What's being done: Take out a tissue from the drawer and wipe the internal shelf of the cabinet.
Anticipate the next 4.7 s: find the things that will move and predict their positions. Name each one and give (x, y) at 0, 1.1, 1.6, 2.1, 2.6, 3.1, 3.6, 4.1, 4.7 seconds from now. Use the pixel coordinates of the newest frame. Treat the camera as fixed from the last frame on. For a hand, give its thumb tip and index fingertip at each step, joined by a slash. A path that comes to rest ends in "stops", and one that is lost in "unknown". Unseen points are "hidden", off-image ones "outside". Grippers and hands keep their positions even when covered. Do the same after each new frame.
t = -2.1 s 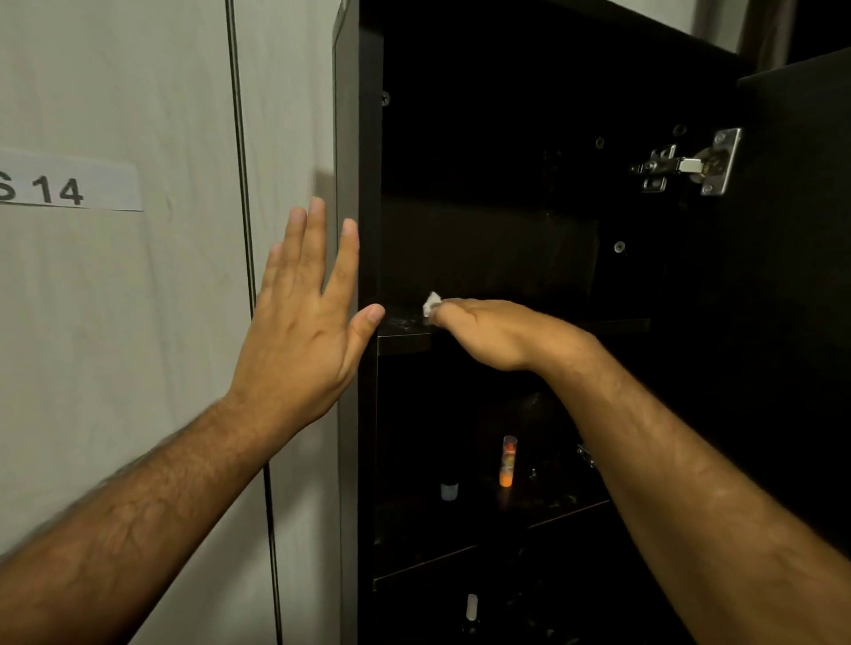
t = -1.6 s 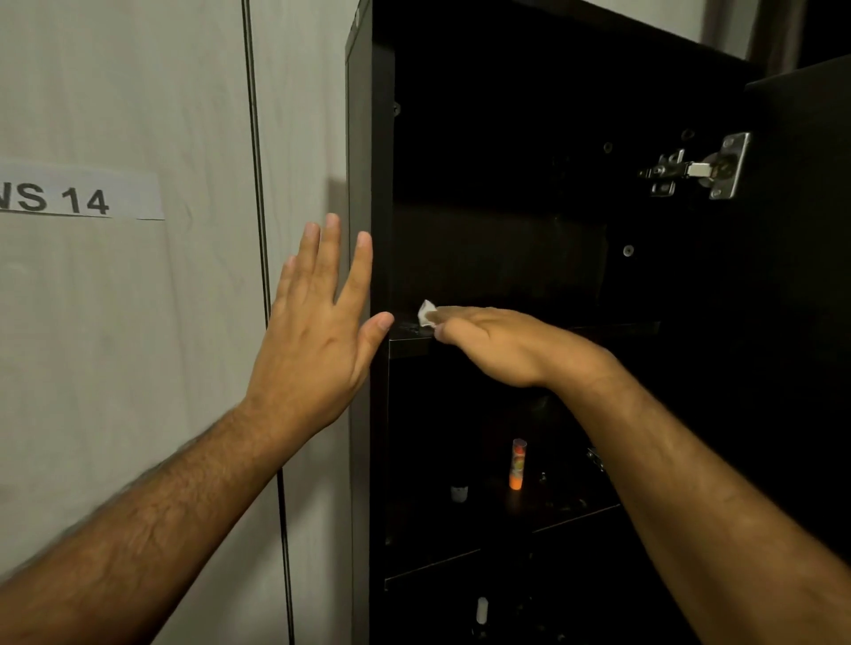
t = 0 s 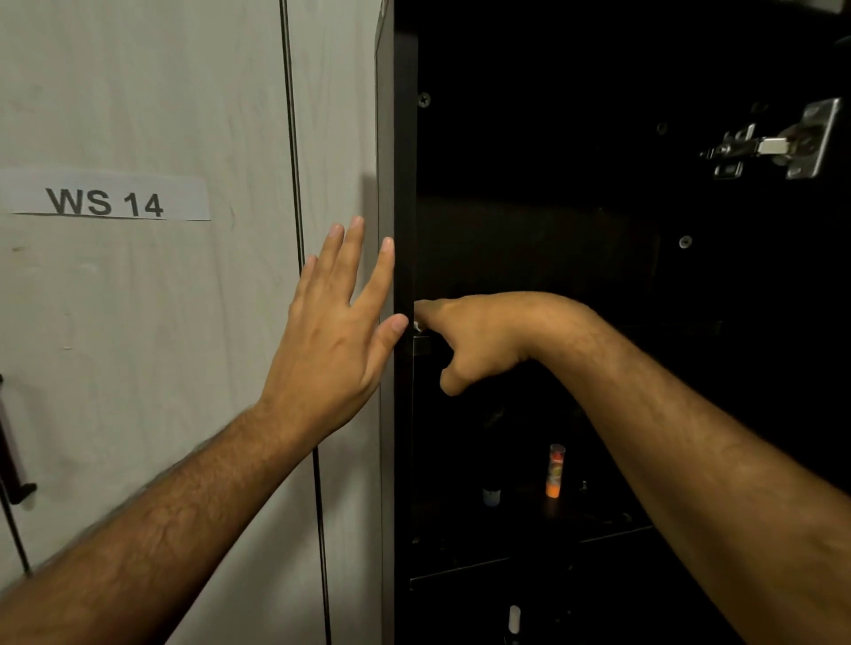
crumpled white tissue: (419, 326) (498, 306) (623, 293) (690, 310) (645, 321) (505, 339) (451, 346) (687, 331) (677, 304)
left hand: (400, 309)/(381, 236) (421, 292)/(384, 219) (575, 303)/(552, 238) (588, 265)/(572, 223) (542, 248)/(528, 219) (468, 249)/(465, 203) (447, 241)/(439, 185) (572, 256)/(570, 217) (626, 276)/(611, 247)
right hand: (437, 387)/(399, 309) (512, 354)/(482, 310) (602, 294)/(586, 310) (694, 353)/(669, 316) (648, 344)/(639, 331) (514, 350)/(503, 343) (464, 356)/(455, 357) (702, 325)/(695, 323) (679, 212)/(670, 211)

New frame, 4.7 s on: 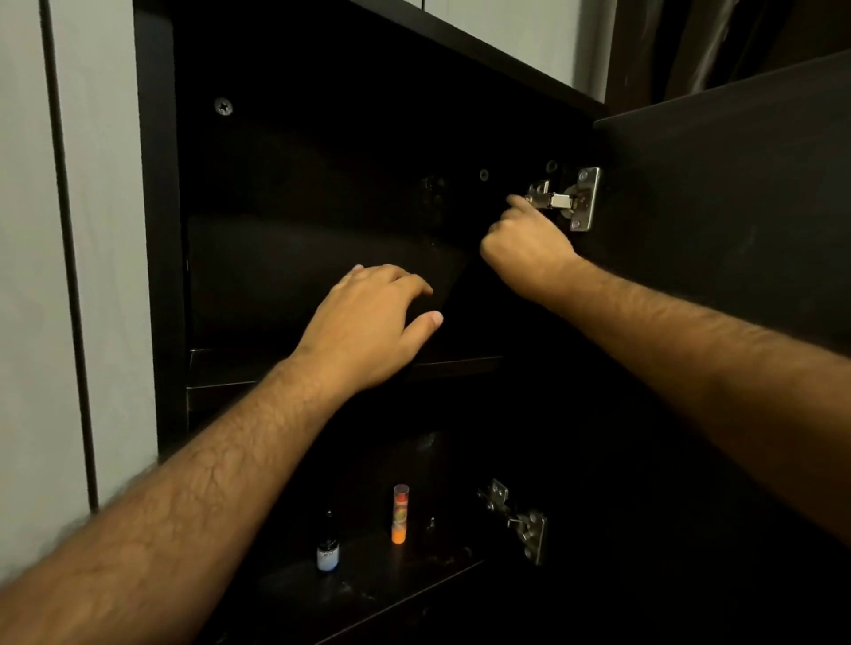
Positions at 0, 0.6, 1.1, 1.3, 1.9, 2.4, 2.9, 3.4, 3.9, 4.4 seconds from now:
crumpled white tissue: (499, 337) (493, 314) (489, 291) (493, 323) (510, 273) (492, 232) (493, 201) (518, 184) (506, 176) hidden
left hand: (442, 312)/(433, 282) (442, 342)/(436, 297) (441, 351)/(435, 301) (442, 353)/(434, 300) (444, 352)/(434, 303) (445, 348)/(431, 305) (444, 352)/(431, 301) (446, 355)/(430, 304) (447, 353)/(433, 300) (444, 354)/(426, 288)
right hand: (497, 252)/(492, 250) (470, 339)/(485, 334) (457, 340)/(486, 297) (466, 347)/(491, 339) (477, 327)/(509, 266) (469, 301)/(495, 222) (484, 250)/(498, 184) (501, 250)/(536, 178) (488, 245)/(514, 189) (473, 211)/(481, 168)

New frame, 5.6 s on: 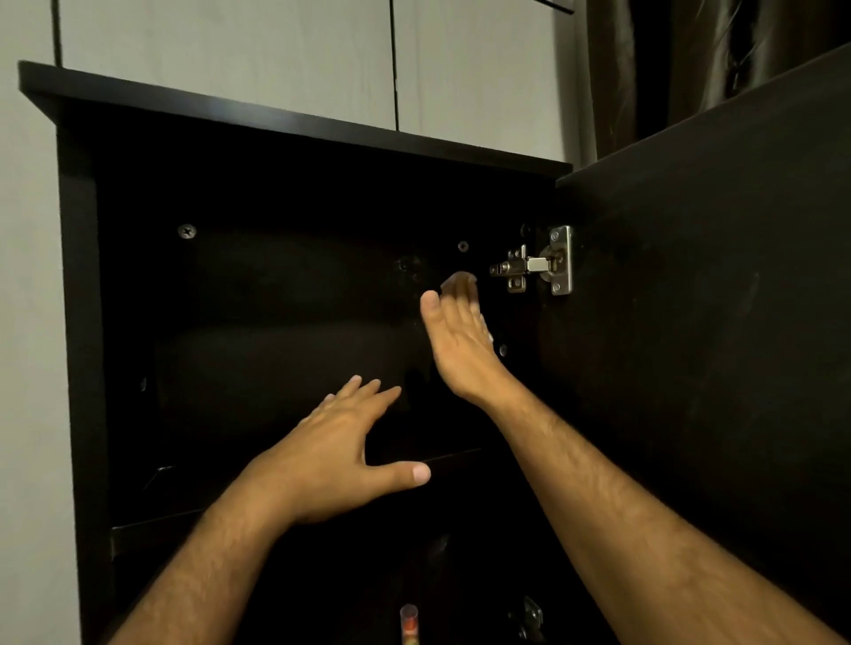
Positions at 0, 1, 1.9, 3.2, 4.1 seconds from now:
crumpled white tissue: (460, 282) (452, 304) (452, 224) (449, 386) (407, 417)
left hand: (429, 472)/(406, 377) (423, 445)/(407, 360) (348, 222)/(340, 112) (372, 329)/(368, 242) (346, 392)/(332, 312)
right hand: (425, 292)/(450, 274) (413, 336)/(444, 296) (393, 233)/(447, 222) (474, 368)/(468, 369) (417, 408)/(428, 405)

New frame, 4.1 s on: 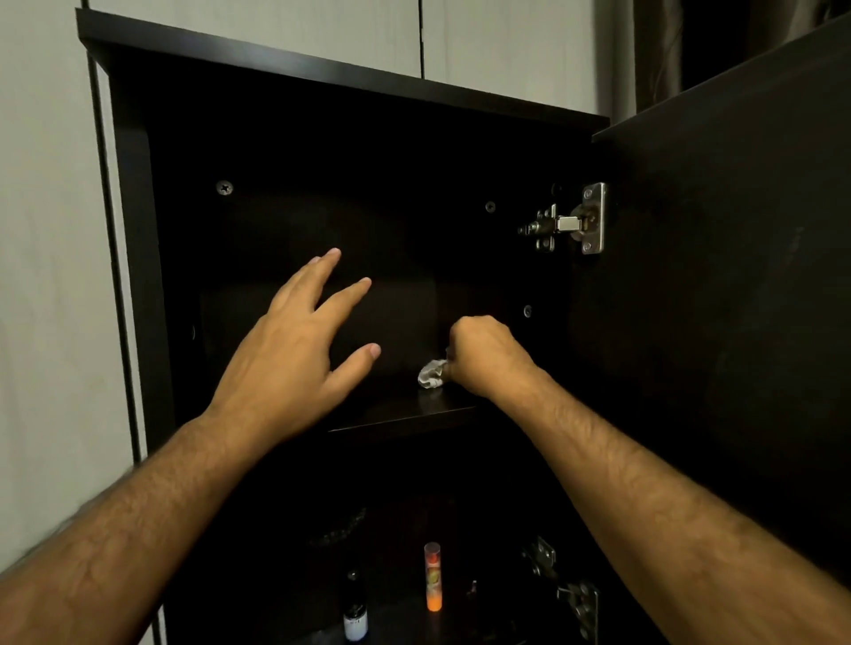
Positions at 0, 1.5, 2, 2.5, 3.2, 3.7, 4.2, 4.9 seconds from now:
crumpled white tissue: (432, 374) (406, 187) (374, 200) (367, 353) (348, 382) (346, 192) (342, 359) (314, 380)
left hand: (380, 345)/(366, 268) (375, 350)/(336, 261) (365, 354)/(349, 268) (315, 280)/(298, 207) (259, 285)/(236, 194) (222, 268)/(202, 173) (214, 252)/(194, 151) (198, 270)/(175, 161)
right hand: (442, 366)/(452, 363) (435, 191)/(418, 171) (397, 215)/(381, 197) (384, 351)/(379, 350) (372, 375)/(367, 382) (366, 200)/(356, 199) (362, 353)/(360, 355) (328, 376)/(329, 376)

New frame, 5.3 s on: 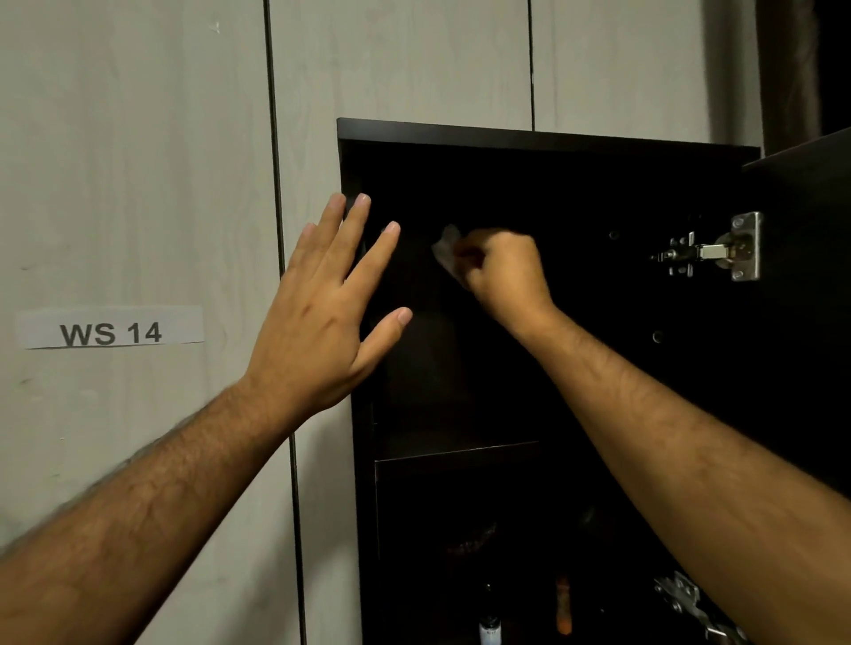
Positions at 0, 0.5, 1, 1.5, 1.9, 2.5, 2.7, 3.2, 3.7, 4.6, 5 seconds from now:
crumpled white tissue: (448, 250) (478, 264) (384, 299) (464, 272) (422, 217) (387, 288) (375, 312) (376, 409) (380, 417) (370, 239) (371, 367)
left hand: (405, 302)/(386, 218) (397, 302)/(379, 221) (387, 305)/(367, 226) (373, 303)/(354, 225) (360, 305)/(329, 224) (361, 303)/(333, 226) (362, 301)/(334, 227) (363, 303)/(333, 229) (358, 310)/(335, 241) (346, 296)/(335, 238) (343, 302)/(335, 245)
right hand: (460, 261)/(457, 263) (493, 266)/(484, 268) (404, 307)/(394, 295) (482, 273)/(470, 274) (438, 216)/(426, 211) (377, 269)/(378, 261) (374, 329)/(373, 322) (384, 407)/(384, 406) (405, 417)/(382, 426) (386, 258)/(365, 235) (374, 371)/(373, 372)

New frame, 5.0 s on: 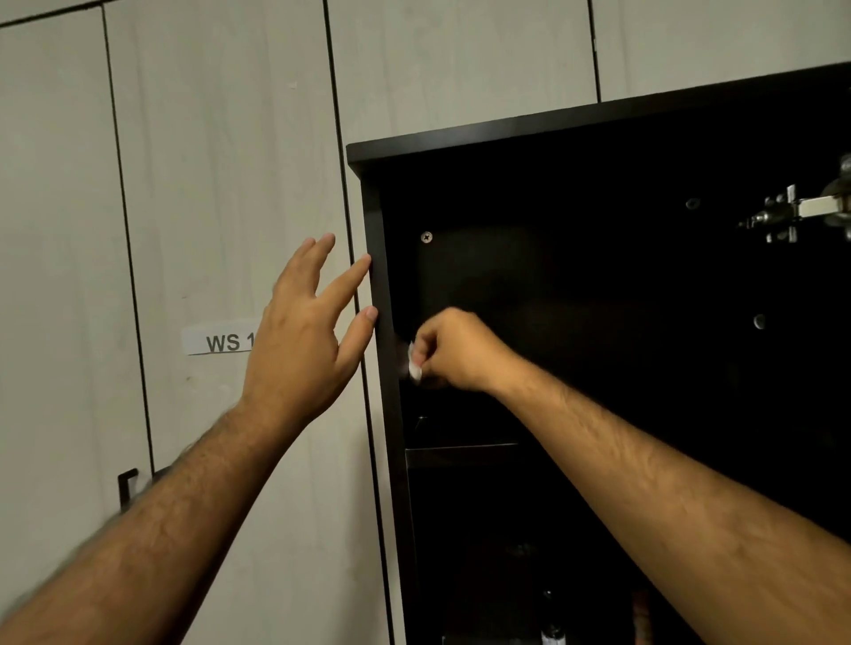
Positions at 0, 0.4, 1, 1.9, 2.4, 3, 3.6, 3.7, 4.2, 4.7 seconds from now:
crumpled white tissue: (415, 363) (407, 256) (386, 189) (411, 423) (401, 441) (526, 401) (573, 405) (571, 404) (458, 429) (648, 435)
left hand: (370, 305)/(362, 255) (370, 306)/(361, 256) (371, 311)/(361, 255) (371, 325)/(360, 273) (371, 333)/(361, 280) (448, 365)/(444, 310) (501, 390)/(498, 336) (489, 384)/(486, 332) (398, 413)/(412, 357) (405, 490)/(416, 418)
right hand: (418, 367)/(417, 368) (408, 267)/(408, 257) (395, 197)/(388, 184) (408, 431)/(411, 428) (399, 442)/(410, 439) (532, 419)/(548, 423) (581, 419)/(569, 394) (577, 418)/(561, 391) (495, 428)/(461, 424) (705, 447)/(664, 429)

